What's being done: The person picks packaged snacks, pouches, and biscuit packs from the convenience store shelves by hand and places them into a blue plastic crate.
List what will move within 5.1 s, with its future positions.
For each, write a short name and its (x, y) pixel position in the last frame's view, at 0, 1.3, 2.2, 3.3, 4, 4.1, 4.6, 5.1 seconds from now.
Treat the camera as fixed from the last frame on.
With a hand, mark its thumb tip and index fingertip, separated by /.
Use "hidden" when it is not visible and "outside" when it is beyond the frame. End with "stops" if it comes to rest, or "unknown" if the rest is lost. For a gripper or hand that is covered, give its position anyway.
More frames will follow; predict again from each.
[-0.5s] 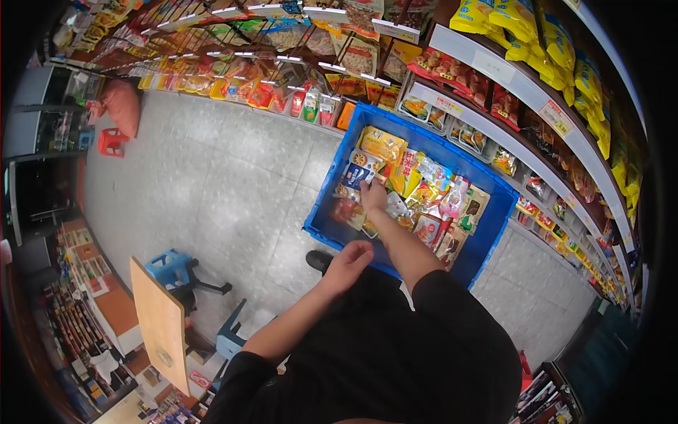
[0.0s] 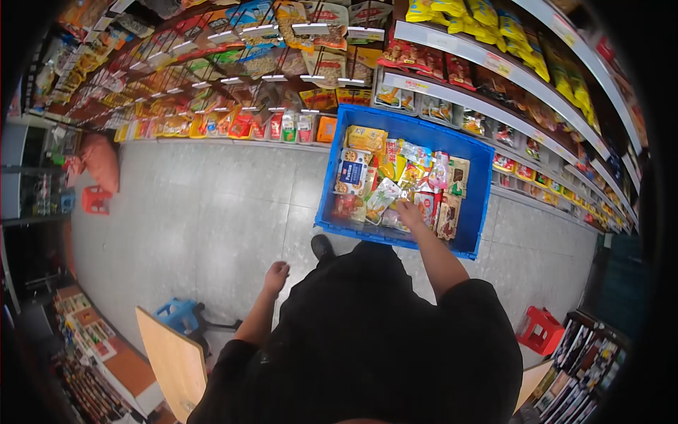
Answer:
left hand: (288, 266)/(287, 265) (340, 291)/(333, 286) (496, 287)/(505, 274) (481, 240)/(474, 238) (545, 233)/(539, 232) (556, 236)/(551, 234) (548, 229)/(542, 225) (574, 219)/(571, 216)
right hand: (397, 201)/(399, 204) (444, 313)/(444, 306) (453, 331)/(449, 329) (517, 312)/(513, 312) (536, 300)/(533, 299) (529, 306)/(525, 306) (542, 302)/(538, 302) (573, 280)/(569, 281)

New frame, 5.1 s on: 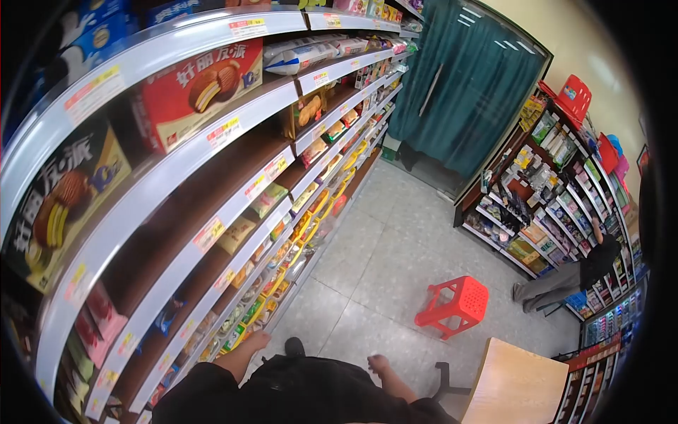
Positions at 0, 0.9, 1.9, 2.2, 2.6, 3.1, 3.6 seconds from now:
gold biscuit pack: (309, 111) (309, 111) (311, 109) (336, 138) (324, 293) outside outside
left hand: (272, 342)/(269, 342) (315, 218)/(310, 197) (304, 134)/(287, 116) (324, 161)/(317, 131) (331, 324)/(293, 313) outside outside
right hand: (367, 360)/(367, 364) (339, 198)/(349, 183) (330, 114)/(336, 97) (350, 139)/(350, 121) (348, 273)/(325, 245) (302, 422)/(273, 410) outside

